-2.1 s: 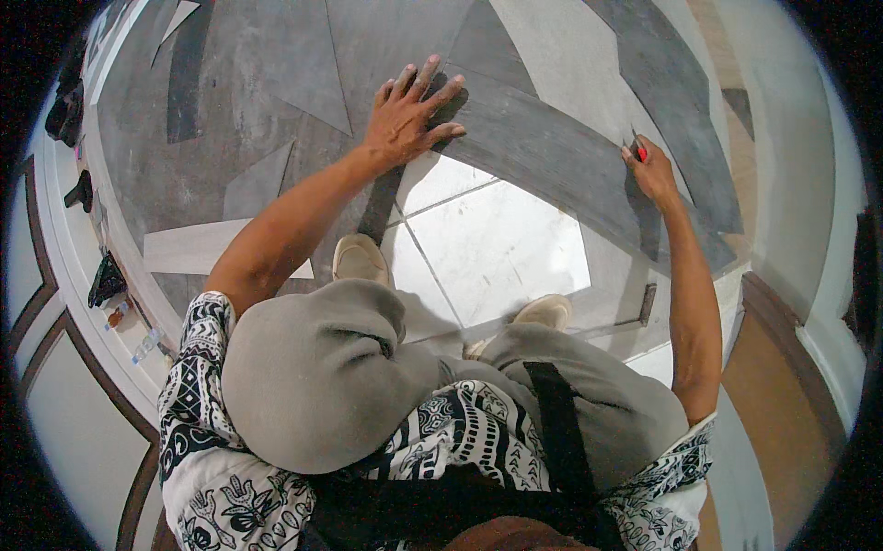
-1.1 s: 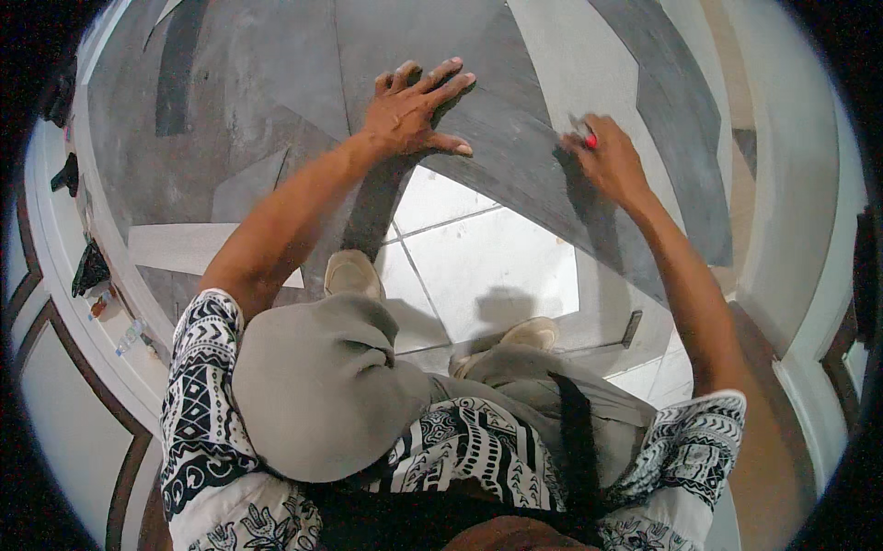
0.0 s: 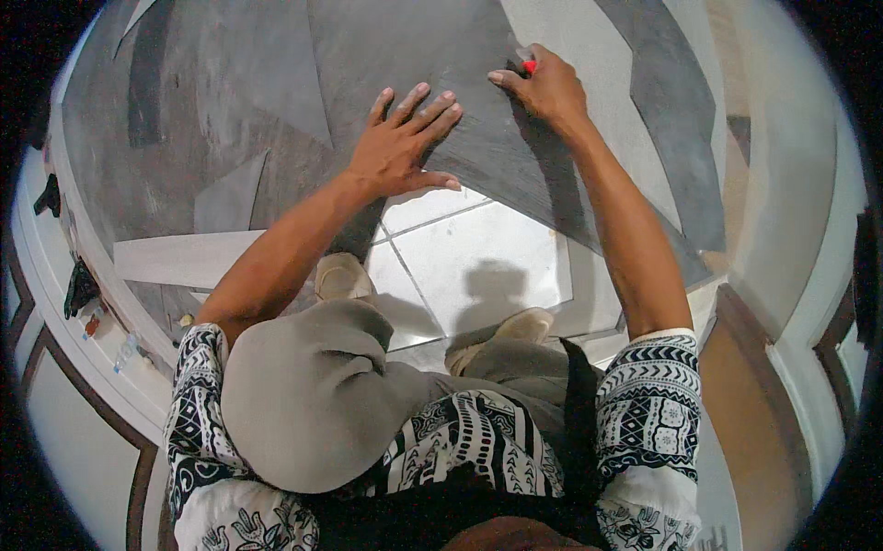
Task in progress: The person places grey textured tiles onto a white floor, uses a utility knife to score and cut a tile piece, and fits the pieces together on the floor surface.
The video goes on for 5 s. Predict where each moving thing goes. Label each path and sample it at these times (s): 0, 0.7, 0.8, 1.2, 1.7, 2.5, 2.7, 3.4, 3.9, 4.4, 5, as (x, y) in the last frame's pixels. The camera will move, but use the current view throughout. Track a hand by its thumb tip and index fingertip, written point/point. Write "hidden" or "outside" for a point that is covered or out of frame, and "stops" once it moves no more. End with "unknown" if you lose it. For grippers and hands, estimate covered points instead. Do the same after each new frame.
red utility knife: (528, 63) (592, 295) (595, 312) (593, 323) (605, 353) (722, 184) (734, 200) (618, 209) (600, 296) (580, 299) (573, 303)
long grey textured tile plank: (531, 165) (615, 220) stops
grey tile plank with angled ends: (676, 103) (676, 103) (676, 103) (676, 103) (676, 103) (689, 145) (678, 137) (558, 193) (541, 206) (548, 210) (539, 207)
left hand: (455, 186)/(458, 112) (437, 168)/(423, 106) (453, 166)/(424, 105) (489, 165)/(426, 106) (496, 170)/(430, 114) (514, 184)/(477, 98) (511, 184)/(475, 100) (486, 142)/(434, 105) (517, 123)/(463, 69) (539, 105)/(473, 62) (525, 92)/(460, 50)
right hand: (495, 74)/(526, 65) (583, 284)/(597, 287) (584, 298)/(601, 305) (589, 313)/(602, 322) (601, 344)/(609, 350) (699, 183)/(727, 171) (720, 194)/(732, 180) (601, 205)/(609, 194) (581, 295)/(608, 275) (563, 301)/(590, 280) (558, 301)/(585, 278)

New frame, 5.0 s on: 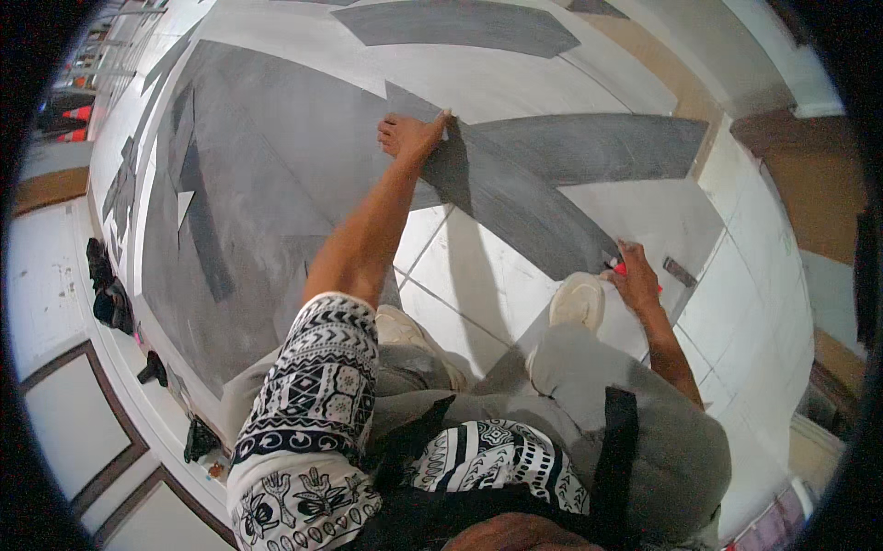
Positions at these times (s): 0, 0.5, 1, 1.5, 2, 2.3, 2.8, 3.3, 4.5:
red utility knife: (622, 269) (622, 275) (615, 284) (612, 290) (608, 290) stops
grey tile plank with angled ends: (504, 193) (498, 207) (492, 209) (493, 215) stops
left hand: (447, 116)/(384, 120) (434, 131)/(373, 143) (433, 131)/(369, 141) (431, 134)/(365, 140) (426, 132)/(358, 140) (428, 132)/(358, 140) (430, 132)/(370, 143) (423, 132)/(363, 138) (419, 130)/(358, 140)
right hand: (606, 276)/(618, 237) (609, 279)/(618, 243) (605, 287)/(613, 253) (604, 292)/(611, 260) (602, 293)/(609, 260) (599, 293)/(607, 259) (599, 291)/(608, 259) (599, 293)/(609, 259) (602, 298)/(609, 262)

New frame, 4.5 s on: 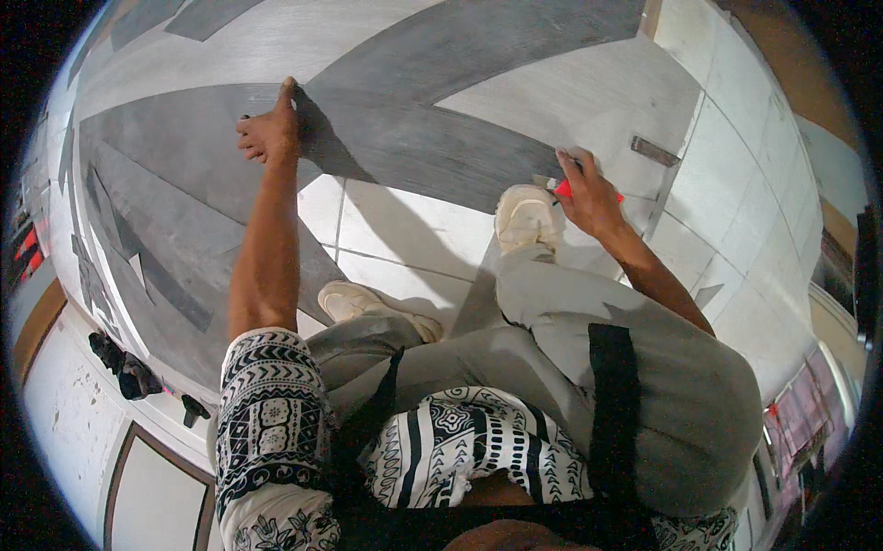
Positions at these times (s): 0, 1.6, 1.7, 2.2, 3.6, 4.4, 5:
red utility knife: (566, 189) (573, 185) (574, 185) (577, 191) (579, 196) (581, 130) (371, 94)
left hand: (294, 85)/(240, 127) (295, 86)/(245, 130) (296, 86)/(246, 130) (295, 86)/(244, 128) (363, 105)/(277, 108) (378, 99)/(293, 97) (382, 138)/(308, 106)
right hand: (564, 192)/(561, 151) (557, 193)/(560, 153) (558, 194)/(562, 154) (563, 196)/(567, 156) (563, 203)/(567, 161) (567, 137)/(568, 113) (372, 106)/(390, 97)

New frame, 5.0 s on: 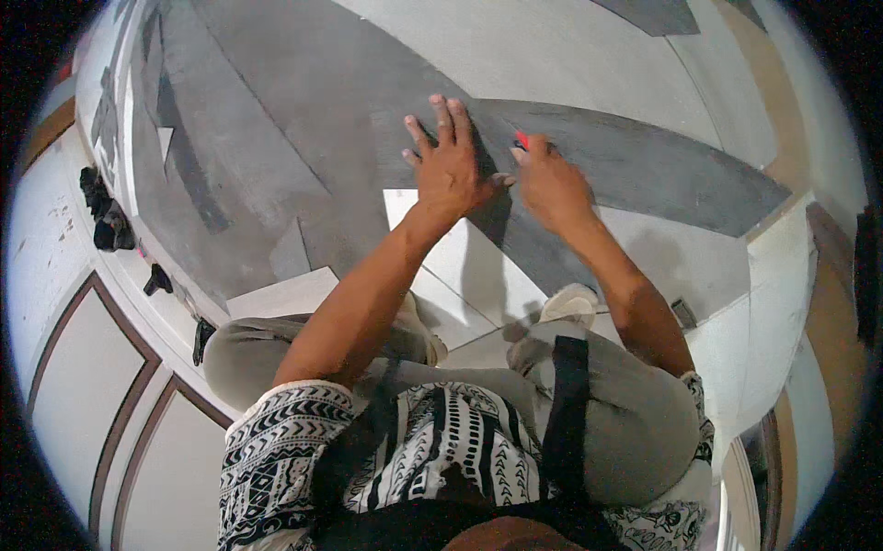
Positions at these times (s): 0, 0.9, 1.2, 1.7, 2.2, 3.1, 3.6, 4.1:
red utility knife: (523, 141) (495, 125) (491, 120) (527, 165) (553, 199) (497, 121) (491, 115) (567, 206)
left hand: (506, 182)/(455, 104) (491, 176)/(455, 104) (492, 169)/(449, 105) (505, 179)/(448, 102) (494, 177)/(444, 99) (495, 179)/(447, 100) (500, 174)/(455, 101) (506, 176)/(451, 97)
right hand: (519, 155)/(536, 152) (497, 139)/(510, 134) (495, 133)/(505, 131) (532, 178)/(539, 174) (558, 216)/(567, 210) (502, 143)/(512, 131) (494, 132)/(506, 124) (574, 221)/(580, 215)

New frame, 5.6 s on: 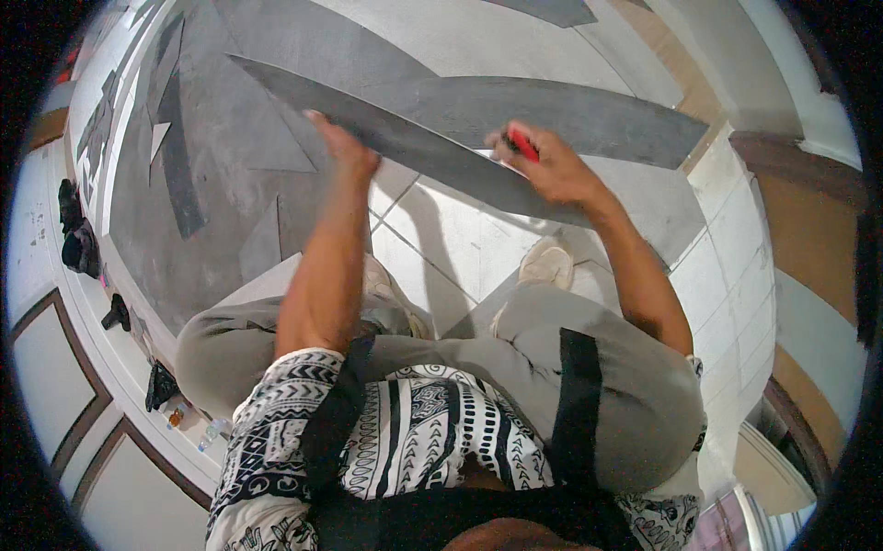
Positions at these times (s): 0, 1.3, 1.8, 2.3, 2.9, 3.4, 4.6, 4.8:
red utility knife: (523, 143) (575, 121) (648, 81) (648, 80) (507, 171) (494, 154) (486, 154) (485, 153)
long grey textured tile plank: (566, 117) (544, 134) (553, 120) (660, 125) (651, 118) stops
grey tile plank with angled ends: (435, 154) (250, 126) stops
short grey tile piece: hidden hidden hidden (369, 109) (433, 117) (425, 114) (425, 114) (415, 114)
left hand: (311, 107)/(344, 93) (381, 67)/(360, 94) (336, 9)/(399, 25) (322, 52)/(300, 85) (421, 121)/(377, 114) (441, 158)/(391, 106) (423, 129)/(377, 86) (422, 145)/(373, 155)
right hand: (499, 154)/(504, 143) (575, 130)/(576, 102) (620, 85)/(633, 108) (647, 92)/(656, 76) (511, 184)/(500, 148) (497, 160)/(484, 131) (483, 162)/(486, 135) (478, 160)/(484, 133)

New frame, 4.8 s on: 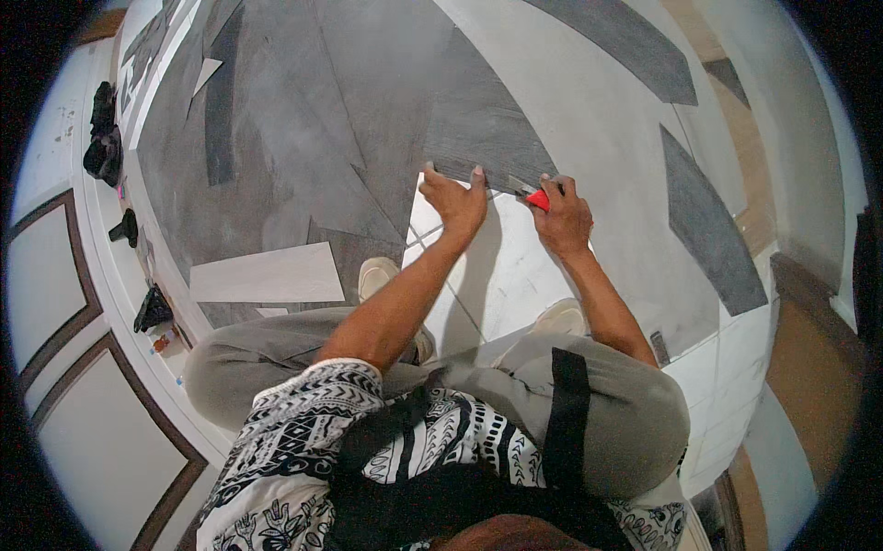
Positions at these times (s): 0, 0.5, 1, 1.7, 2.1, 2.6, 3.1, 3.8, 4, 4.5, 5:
red utility knife: (538, 198) (541, 198) (540, 193) (538, 190) (541, 198) (549, 192) (508, 173) (519, 231) (529, 261) (526, 278) (536, 250)
left hand: (479, 170)/(427, 163) (444, 153)/(448, 162) (467, 133)/(448, 141) (464, 101)/(415, 72) (451, 86)/(403, 64) (446, 77)/(411, 53) (418, 20)/outside (434, 75)/(506, 30) (440, 109)/(502, 59) (441, 114)/(506, 72) (441, 108)/(461, 31)
right hand: (529, 203)/(544, 178) (531, 204)/(548, 182) (529, 200)/(547, 183) (522, 200)/(542, 179) (527, 207)/(548, 182) (533, 201)/(556, 177) (502, 187)/(522, 157) (514, 238)/(529, 217) (525, 266)/(534, 251) (527, 285)/(537, 264) (534, 271)/(548, 244)

